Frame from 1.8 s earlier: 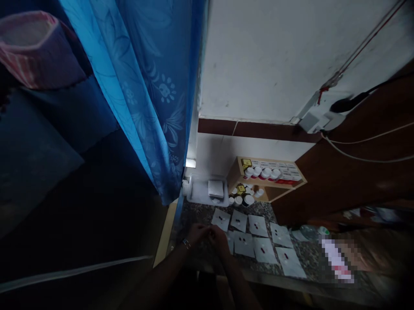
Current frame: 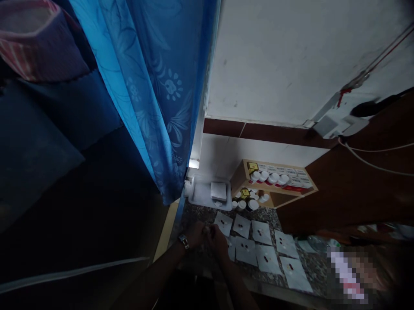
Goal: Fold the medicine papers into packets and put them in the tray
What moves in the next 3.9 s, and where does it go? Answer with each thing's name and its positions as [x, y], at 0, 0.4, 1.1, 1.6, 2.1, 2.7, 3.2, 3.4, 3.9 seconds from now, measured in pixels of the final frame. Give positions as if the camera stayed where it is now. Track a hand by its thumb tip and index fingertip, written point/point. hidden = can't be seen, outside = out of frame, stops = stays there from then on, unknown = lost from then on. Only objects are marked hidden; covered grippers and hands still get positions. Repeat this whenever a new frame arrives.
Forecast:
small folded white paper packet: [208, 231] [213, 228] [211, 226] [212, 228] [212, 226] [217, 228] [216, 229] [210, 228] hidden
left hand: [205, 231]/[205, 235] [206, 229]/[208, 231] [208, 231]/[208, 234] [210, 233]/[210, 234] [215, 231]/[212, 228] [215, 226]/[214, 218] [212, 227]/[212, 228] [207, 231]/[208, 233] [204, 238]/[206, 238]
right hand: [207, 230]/[207, 233] [211, 233]/[208, 228] [211, 230]/[210, 226] [213, 231]/[214, 235] [216, 232]/[212, 228] [215, 225]/[213, 221] [213, 227]/[211, 227] [211, 232]/[209, 232] [207, 238]/[203, 232]

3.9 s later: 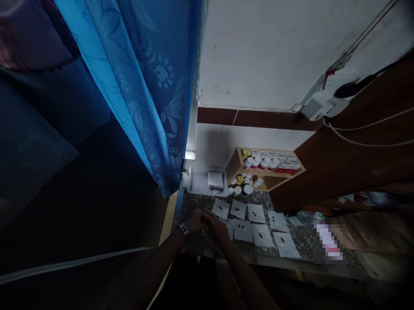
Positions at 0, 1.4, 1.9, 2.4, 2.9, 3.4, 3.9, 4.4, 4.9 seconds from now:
white medicine paper with pills: [221, 208] [221, 208] [221, 208] [222, 206] [213, 210] [200, 224] [199, 221] stops
left hand: [204, 222]/[206, 222] [202, 190]/[203, 191] [204, 187]/[203, 188] [216, 208]/[217, 208] [214, 231]/[214, 220] [203, 250]/[206, 236] [203, 247]/[204, 232] unknown
right hand: [207, 222]/[203, 216] [212, 206]/[211, 206] [210, 209]/[207, 209] [225, 215]/[222, 212] [216, 221]/[214, 217] [209, 233]/[203, 226] [204, 233]/[201, 224] [201, 226]/[198, 224] [200, 226]/[197, 223]

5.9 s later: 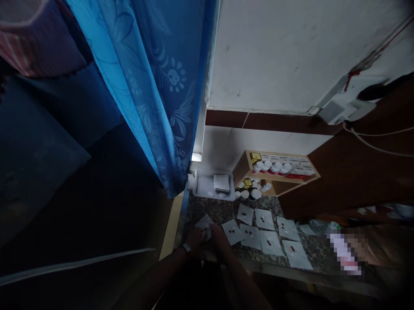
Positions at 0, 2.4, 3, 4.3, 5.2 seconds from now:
left hand: [205, 245]/[207, 233] [206, 234]/[210, 226] [207, 238]/[208, 227] [208, 238]/[208, 240] [203, 228]/[206, 218]
right hand: [213, 234]/[208, 225] [211, 225]/[211, 226] [213, 238]/[209, 229] [212, 237]/[209, 233] [212, 229]/[210, 230]

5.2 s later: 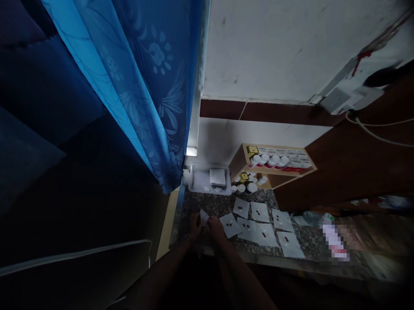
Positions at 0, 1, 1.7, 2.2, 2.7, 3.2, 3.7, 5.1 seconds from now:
left hand: [199, 223]/[202, 213] [202, 228]/[204, 228] [201, 216]/[202, 219] unknown
right hand: [208, 223]/[206, 224] [207, 233]/[204, 226] [207, 232]/[204, 224] [206, 232]/[203, 224] [205, 229]/[203, 219] [209, 218]/[208, 218] [206, 219]/[206, 219] [205, 228]/[201, 223]

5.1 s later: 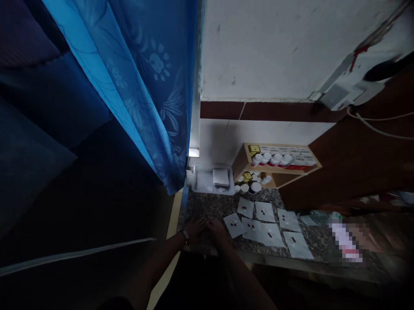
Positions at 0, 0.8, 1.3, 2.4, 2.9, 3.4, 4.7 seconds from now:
left hand: [204, 241]/[208, 226] [203, 241]/[208, 226] [200, 238]/[207, 229] [202, 241]/[207, 224] [204, 239]/[209, 224] [208, 238]/[208, 234] [204, 224]/[205, 227]

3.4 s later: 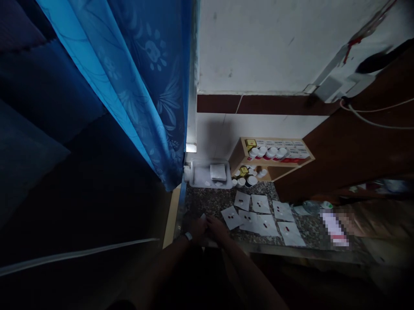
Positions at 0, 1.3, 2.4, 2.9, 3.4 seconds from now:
left hand: [207, 231]/[206, 227] [203, 218]/[203, 220] [204, 215]/[203, 216] [205, 216]/[204, 216] [205, 219]/[207, 215]
right hand: [208, 227]/[203, 223] [206, 219]/[207, 221] [208, 217]/[207, 220] [208, 219]/[206, 214] [208, 219]/[206, 216]

